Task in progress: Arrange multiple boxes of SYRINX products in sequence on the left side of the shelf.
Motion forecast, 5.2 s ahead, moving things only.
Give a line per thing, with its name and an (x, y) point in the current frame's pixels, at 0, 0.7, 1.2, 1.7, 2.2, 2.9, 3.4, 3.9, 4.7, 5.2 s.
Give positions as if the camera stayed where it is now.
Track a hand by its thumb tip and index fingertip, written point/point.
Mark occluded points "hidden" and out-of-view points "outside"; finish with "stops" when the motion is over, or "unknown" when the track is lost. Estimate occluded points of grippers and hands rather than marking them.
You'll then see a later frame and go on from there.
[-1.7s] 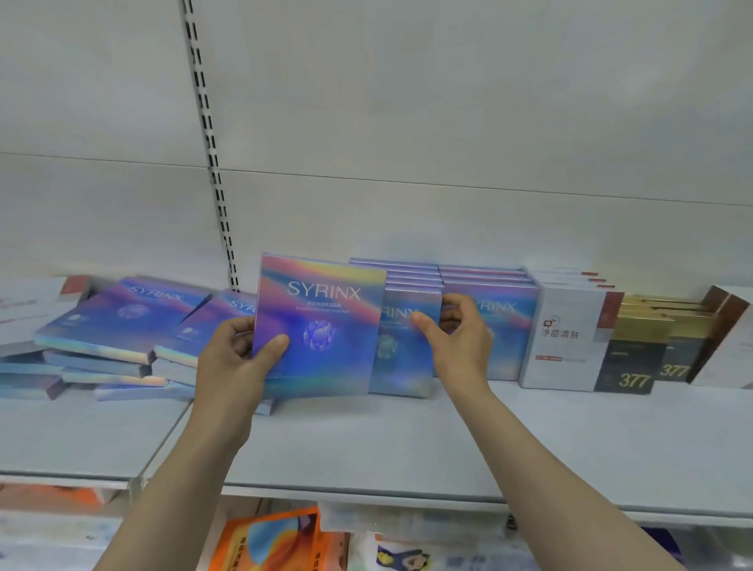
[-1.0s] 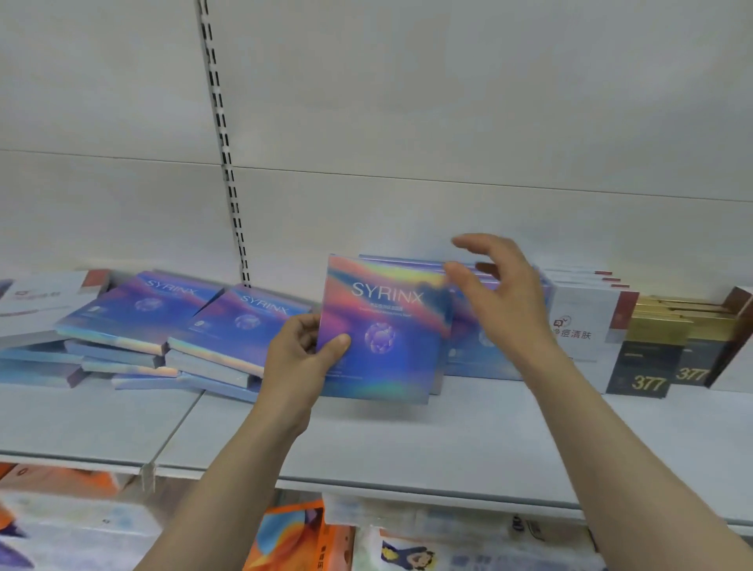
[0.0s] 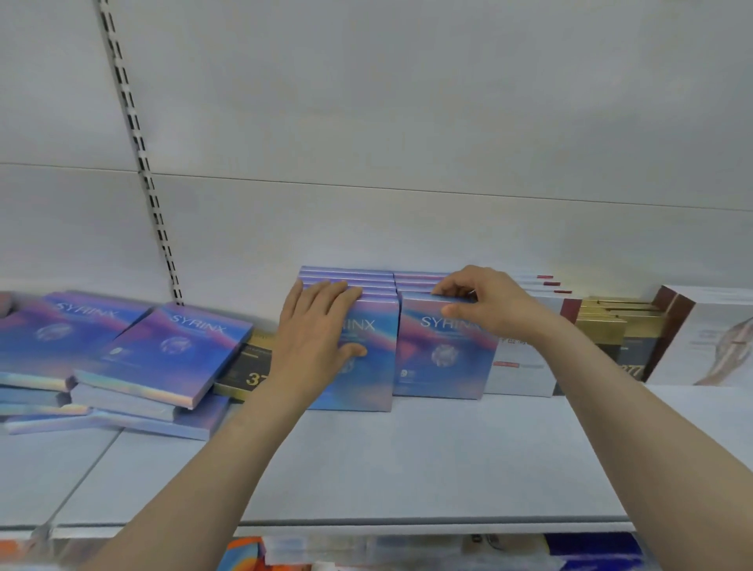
iridescent blue SYRINX box: (168, 352) (168, 352) (168, 352) (168, 352) (168, 352) (174, 342) (132, 327) (219, 356) (353, 360) (361, 364)
iridescent blue SYRINX box: (49, 336) (49, 336) (49, 336) (49, 336) (49, 336) (44, 334) (58, 335) (12, 330) (238, 348) (295, 372)
left hand: (359, 353)/(352, 294) (360, 350)/(351, 292) (307, 309)/(295, 259) outside outside (19, 351)/(36, 321) (43, 325)/(12, 290) outside (199, 329)/(192, 311) (254, 355)/(244, 337)
right hand: (443, 310)/(435, 293) (433, 332)/(431, 285) (381, 286)/(390, 246) outside (55, 359)/(111, 324) (148, 334)/(217, 338) (148, 312)/(164, 307) (229, 334)/(266, 329) (371, 340)/(385, 335) (386, 297)/(398, 270)

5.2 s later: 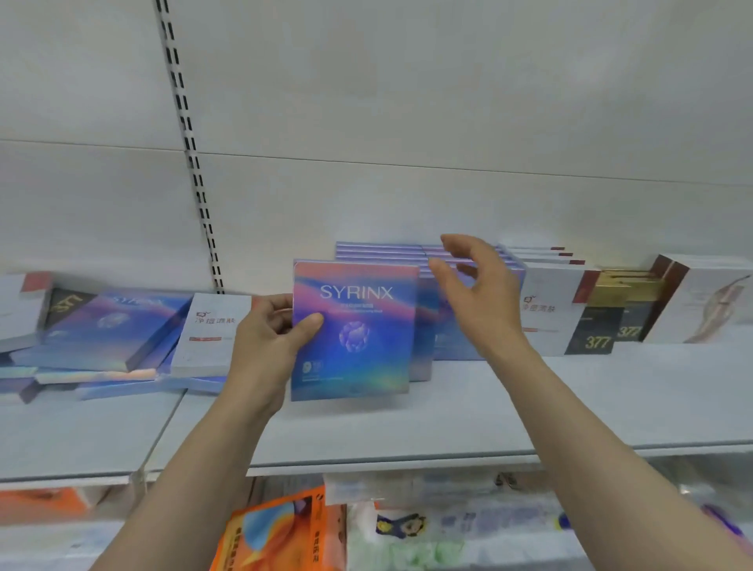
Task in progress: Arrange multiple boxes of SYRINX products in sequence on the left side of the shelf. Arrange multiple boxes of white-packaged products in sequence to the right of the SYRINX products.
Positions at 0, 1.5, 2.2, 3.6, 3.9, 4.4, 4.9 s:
iridescent blue SYRINX box: (354, 331) (475, 320) stops
white box with red corner: (215, 334) (215, 334) (215, 334) (189, 328) (136, 272) (36, 278) (57, 312)
white box with red corner: (18, 308) (18, 308) (18, 308) (18, 308) (18, 308) (13, 321) (11, 341)
left hand: (317, 317)/(305, 301) (392, 319)/(387, 267) (308, 272)/(294, 218) (118, 378)/(141, 335) outside/(8, 296) outside outside
right hand: (434, 262)/(442, 239) (468, 309)/(468, 259) (365, 240)/(366, 199) (195, 335)/(219, 338) (150, 299)/(181, 281) (61, 303)/(91, 282) (88, 328)/(112, 312)

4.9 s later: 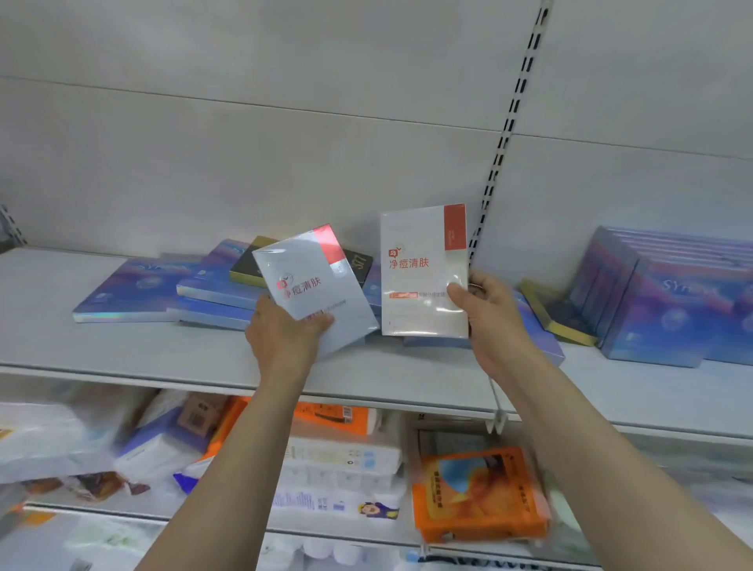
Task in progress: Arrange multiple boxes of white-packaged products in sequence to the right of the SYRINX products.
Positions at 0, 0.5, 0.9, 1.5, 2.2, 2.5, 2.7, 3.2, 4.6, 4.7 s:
white box with red corner: (425, 272) (700, 317) outside outside outside outside outside outside hidden hidden
white box with red corner: (315, 291) (553, 315) outside outside outside outside outside outside outside outside
left hand: (330, 311)/(285, 297) (553, 338)/(540, 325) outside outside outside outside outside outside outside outside
right hand: (448, 288)/(454, 276) (739, 326)/(729, 317) outside outside outside outside outside outside outside outside

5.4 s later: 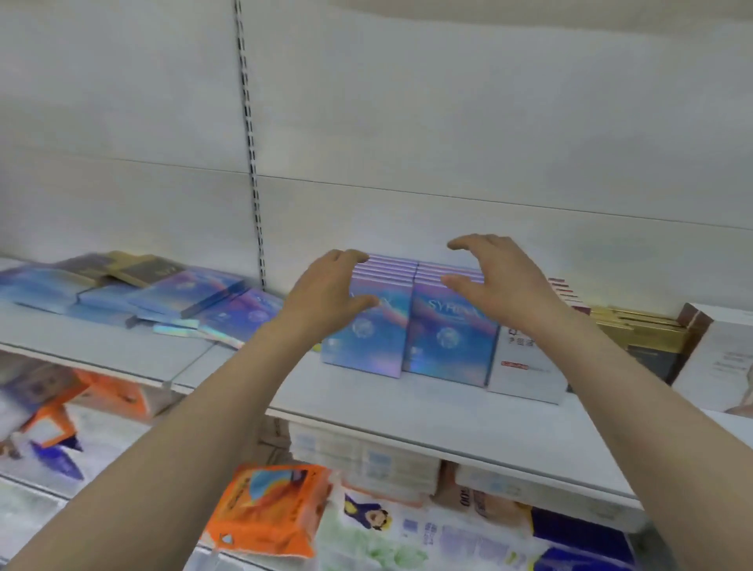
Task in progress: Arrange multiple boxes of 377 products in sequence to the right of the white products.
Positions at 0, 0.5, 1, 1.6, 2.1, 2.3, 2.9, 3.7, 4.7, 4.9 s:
black and gold 377 box: (146, 270) (146, 270) (146, 270) (113, 259) (130, 245) (125, 257) (106, 266) (312, 364) (660, 386) (646, 369)
black and gold 377 box: (96, 264) (96, 264) (96, 264) (103, 267) (108, 270) (100, 270) (63, 260) (236, 328) (570, 352) (574, 355)
left hand: (376, 297)/(366, 254) (119, 301)/(119, 255) (70, 267)/(71, 244) (84, 255)/(91, 240) (87, 262)/(96, 254) (83, 268)/(89, 255) (36, 259)/(28, 242) (209, 332)/(192, 298) (557, 351)/(544, 324) (564, 355)/(555, 330)
right hand: (446, 274)/(451, 243) (185, 298)/(196, 252) (136, 265)/(155, 247) (100, 279)/(132, 237) (114, 235)/(140, 247) (117, 249)/(131, 261) (101, 267)/(112, 265) (317, 383)/(335, 379) (692, 399)/(700, 392) (661, 383)/(664, 374)

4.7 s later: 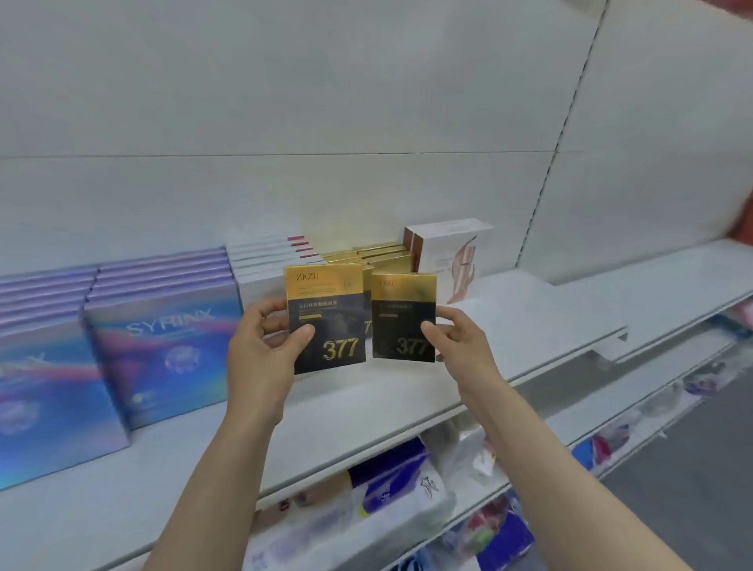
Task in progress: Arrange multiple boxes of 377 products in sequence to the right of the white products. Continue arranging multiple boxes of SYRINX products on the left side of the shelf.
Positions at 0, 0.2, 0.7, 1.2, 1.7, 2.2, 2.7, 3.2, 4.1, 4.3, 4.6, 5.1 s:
black and gold 377 box: (404, 317) (389, 304) (407, 298) (405, 298) (399, 292) (396, 291) (404, 295) stops
black and gold 377 box: (326, 317) (337, 314) (378, 315) (375, 320) (372, 322) (373, 322) (397, 311) (370, 308) (358, 312) stops
left hand: (311, 325)/(289, 300) (321, 325)/(302, 303) (366, 326)/(342, 309) (362, 329)/(336, 313) (358, 331)/(332, 313) (360, 329)/(335, 313) (380, 317)/(361, 297) (313, 312)/(284, 265) (316, 314)/(286, 266) (317, 311)/(288, 262) (251, 306)/(201, 257) unknown
right hand: (426, 318)/(430, 307) (405, 309)/(406, 298) (425, 297)/(429, 257) (409, 286)/(405, 259) (401, 275)/(397, 259) (399, 272)/(394, 252) (387, 286)/(372, 271) (361, 289)/(349, 272) (354, 295)/(350, 265) (356, 301)/(349, 264) (323, 247)/(315, 214) outside

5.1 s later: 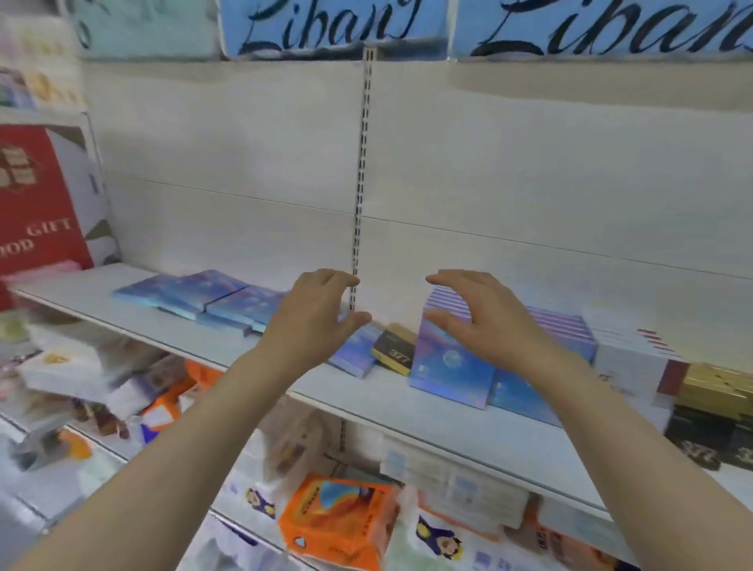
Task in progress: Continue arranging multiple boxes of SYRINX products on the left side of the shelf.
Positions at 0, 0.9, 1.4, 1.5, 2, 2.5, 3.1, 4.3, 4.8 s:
iridescent blue SYRINX box: (253, 305) (253, 305) (264, 312) (254, 314) (239, 304) (222, 307) (219, 309) (447, 383) (544, 391)
iridescent blue SYRINX box: (202, 288) (202, 288) (202, 288) (202, 288) (202, 288) (188, 298) (177, 298) (364, 337) (426, 339)
left hand: (367, 311)/(356, 276) (265, 307)/(267, 297) (241, 298)/(244, 293) (235, 293)/(237, 283) (182, 307)/(189, 305) (171, 293)/(166, 293) (146, 288)/(140, 284) (326, 334)/(324, 324) (390, 335)/(387, 322)
right hand: (427, 309)/(427, 275) (290, 312)/(317, 302) (259, 305)/(287, 298) (255, 308)/(267, 299) (239, 294)/(251, 288) (224, 293)/(236, 290) (220, 298)/(231, 294) (469, 366)/(485, 366) (569, 374)/(591, 379)

